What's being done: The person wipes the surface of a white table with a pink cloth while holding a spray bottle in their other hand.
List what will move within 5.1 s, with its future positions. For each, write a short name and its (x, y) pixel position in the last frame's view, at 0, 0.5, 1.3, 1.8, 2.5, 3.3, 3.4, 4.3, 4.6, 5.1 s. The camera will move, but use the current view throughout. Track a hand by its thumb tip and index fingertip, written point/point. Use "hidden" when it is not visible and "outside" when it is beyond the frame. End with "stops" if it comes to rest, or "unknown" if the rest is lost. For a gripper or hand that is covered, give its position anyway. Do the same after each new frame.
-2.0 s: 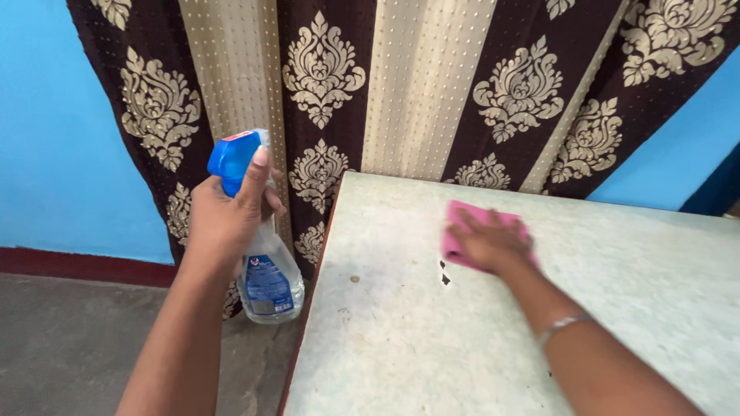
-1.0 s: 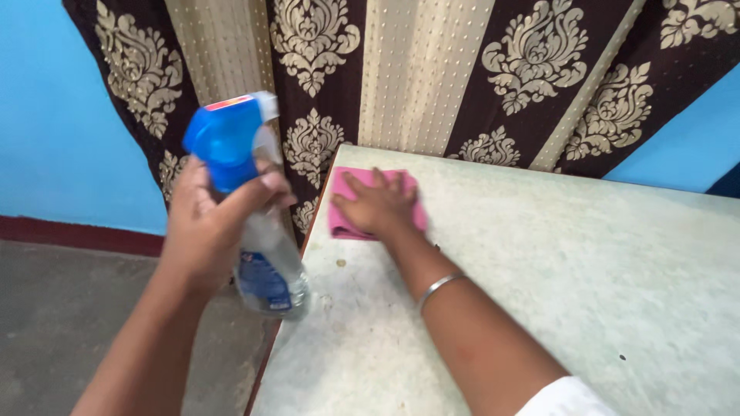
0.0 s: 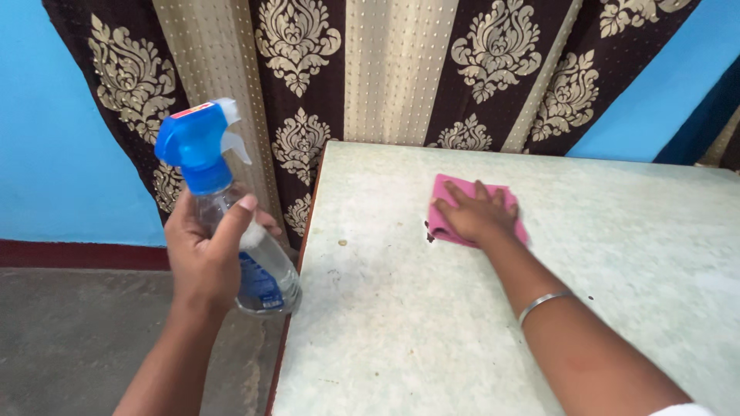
clear spray bottle with blue head: (237, 222) (248, 217) (269, 213) (270, 220) (281, 219) (279, 221) (276, 220) (278, 217) (275, 224) (246, 268)
pink cloth: (475, 213) (337, 239) (509, 238) (373, 260) (554, 248) (409, 227) (419, 230) (391, 235) (390, 227) (460, 223)
left hand: (249, 199)/(240, 186) (263, 191)/(258, 182) (283, 184)/(275, 143) (286, 180)/(273, 149) (318, 148)/(310, 161) (310, 151)/(303, 162) (308, 149)/(303, 165) (308, 147)/(306, 166) (306, 149)/(305, 174) (314, 168)/(288, 212)
right hand: (433, 202)/(446, 181) (285, 241)/(299, 209) (466, 226)/(479, 202) (324, 256)/(337, 220) (505, 235)/(517, 211) (364, 220)/(376, 194) (376, 231)/(389, 198) (343, 241)/(359, 202) (341, 231)/(363, 193) (412, 222)/(438, 190)

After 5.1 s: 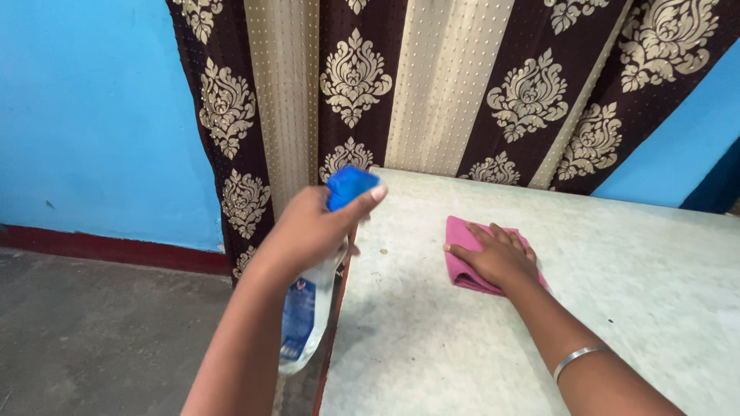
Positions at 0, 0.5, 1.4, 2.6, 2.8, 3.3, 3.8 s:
clear spray bottle with blue head: (317, 273) (342, 301) (330, 249) (365, 239) (370, 236) (366, 235) (364, 240)
pink cloth: (491, 255) (498, 258) (502, 268) (519, 270) (518, 268) (400, 255) (483, 257)
left hand: (380, 195)/(351, 229) (402, 228)/(372, 270) (351, 155)/(351, 205) (387, 177)/(390, 191) (390, 179)/(390, 196) (383, 178)/(384, 201) (388, 185)/(385, 193)
right hand: (447, 250)/(472, 224) (452, 252)/(479, 227) (468, 256)/(473, 239) (484, 255)/(488, 237) (481, 253)/(488, 236) (345, 268)/(357, 226) (447, 245)/(454, 226)

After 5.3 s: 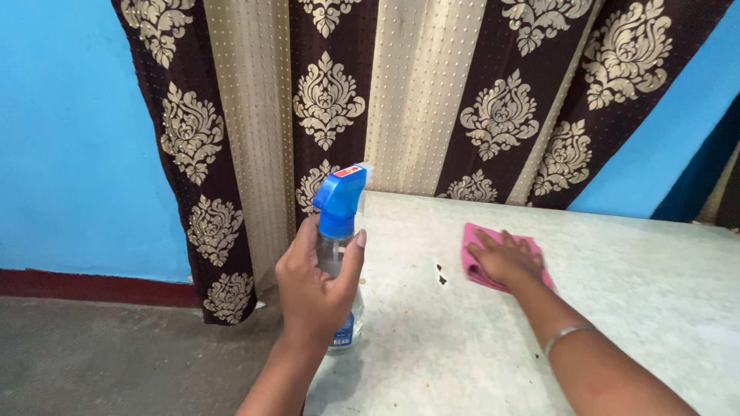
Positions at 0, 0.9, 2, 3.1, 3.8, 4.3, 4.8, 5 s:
clear spray bottle with blue head: (338, 261) (345, 258) (350, 256) (351, 254) (348, 250) (355, 251) stops
pink cloth: (504, 259) (404, 271) (392, 276) (492, 265) (426, 248) (580, 278) (438, 248) (385, 250)
left hand: (359, 234)/(346, 230) (363, 230)/(349, 228) (368, 229)/(353, 225) (370, 229)/(355, 224) (369, 231)/(353, 225) (386, 234)/(360, 216) (389, 231)/(364, 220) (383, 231)/(362, 218)
right hand: (469, 245)/(478, 229) (365, 264)/(373, 239) (342, 293)/(344, 253) (452, 253)/(462, 235) (390, 241)/(398, 220) (538, 266)/(552, 245) (401, 240)/(411, 221) (342, 254)/(351, 224)

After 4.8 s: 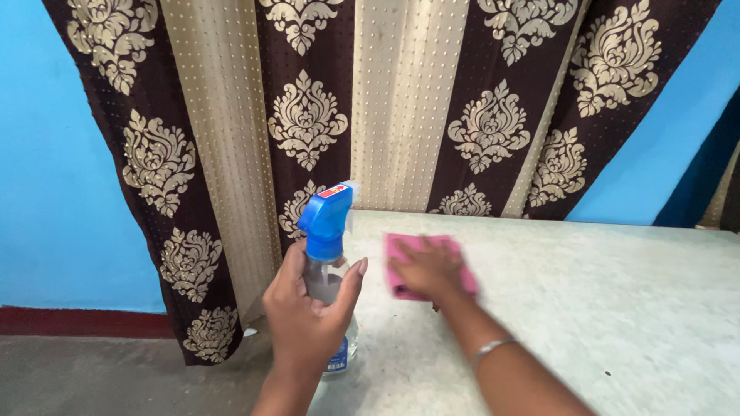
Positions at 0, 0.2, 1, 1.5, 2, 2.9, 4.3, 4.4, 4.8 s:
pink cloth: (428, 267) (371, 273) (536, 286) (388, 304) (471, 294) (379, 293) (404, 273) (442, 267) (583, 284)
left hand: (361, 263)/(334, 252) (355, 264)/(331, 250) (350, 275)/(313, 247) (345, 273)/(310, 246) (353, 271)/(316, 248) (347, 274)/(314, 247) (354, 274)/(322, 246) (354, 274)/(322, 247) (357, 268)/(324, 239)
right hand: (389, 261)/(399, 240) (325, 281)/(335, 247) (492, 275)/(505, 253) (342, 299)/(353, 267) (427, 285)/(439, 261) (335, 293)/(346, 261) (367, 268)/(378, 243) (405, 260)/(416, 237) (536, 270)/(555, 250)

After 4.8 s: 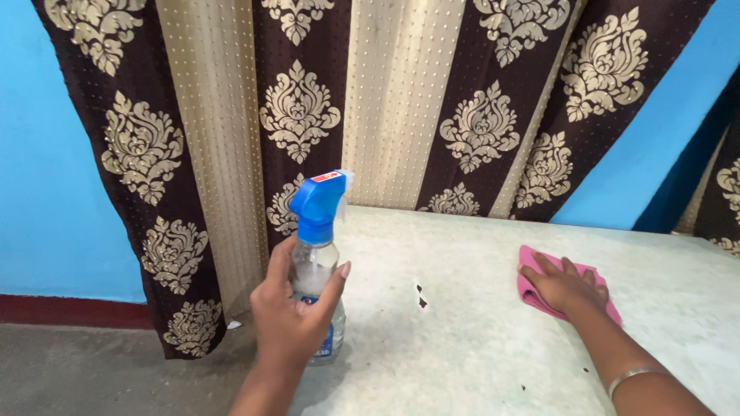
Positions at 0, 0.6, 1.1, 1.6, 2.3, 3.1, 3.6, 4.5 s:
clear spray bottle with blue head: (318, 269) (321, 263) (319, 262) (324, 262) (323, 257) (330, 251) stops
pink cloth: (564, 285) (399, 264) (429, 279) (549, 295) (382, 279) (520, 285) (372, 267) (522, 271)
left hand: (344, 265)/(313, 235) (345, 260)/(317, 232) (345, 261)/(313, 232) (351, 258)/(315, 228) (348, 256)/(319, 226) (355, 252)/(326, 219) stops
right hand: (520, 271)/(539, 252) (356, 261)/(373, 237) (383, 270)/(399, 246) (494, 283)/(516, 260) (342, 277)/(351, 252) (470, 272)/(488, 251) (327, 280)/(334, 237) (475, 261)/(493, 240)

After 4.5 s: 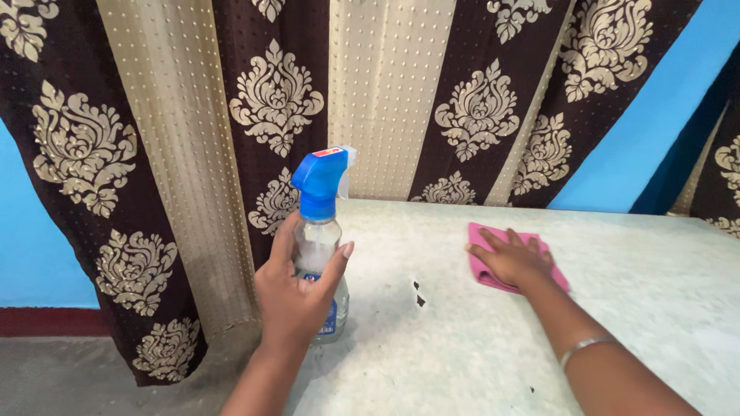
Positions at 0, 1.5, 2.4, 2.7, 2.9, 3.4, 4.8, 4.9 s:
clear spray bottle with blue head: (319, 248) (313, 246) (290, 255) (369, 277) (444, 289) (488, 298) (407, 276) (404, 276)
pink cloth: (513, 259) (448, 263) (576, 308) (661, 333) (664, 334) (666, 336) (555, 306) (504, 301)
left hand: (346, 246)/(313, 210) (339, 242)/(305, 211) (328, 218)/(314, 202) (423, 237)/(416, 222) (508, 250)/(491, 241) (553, 266)/(519, 271) (447, 230)/(435, 217) (443, 233)/(427, 215)
right hand: (466, 250)/(483, 228) (405, 257)/(416, 231) (531, 298)/(537, 269) (606, 317)/(618, 290) (608, 318)/(620, 291) (612, 319)/(625, 292) (508, 294)/(514, 266) (461, 293)/(466, 263)

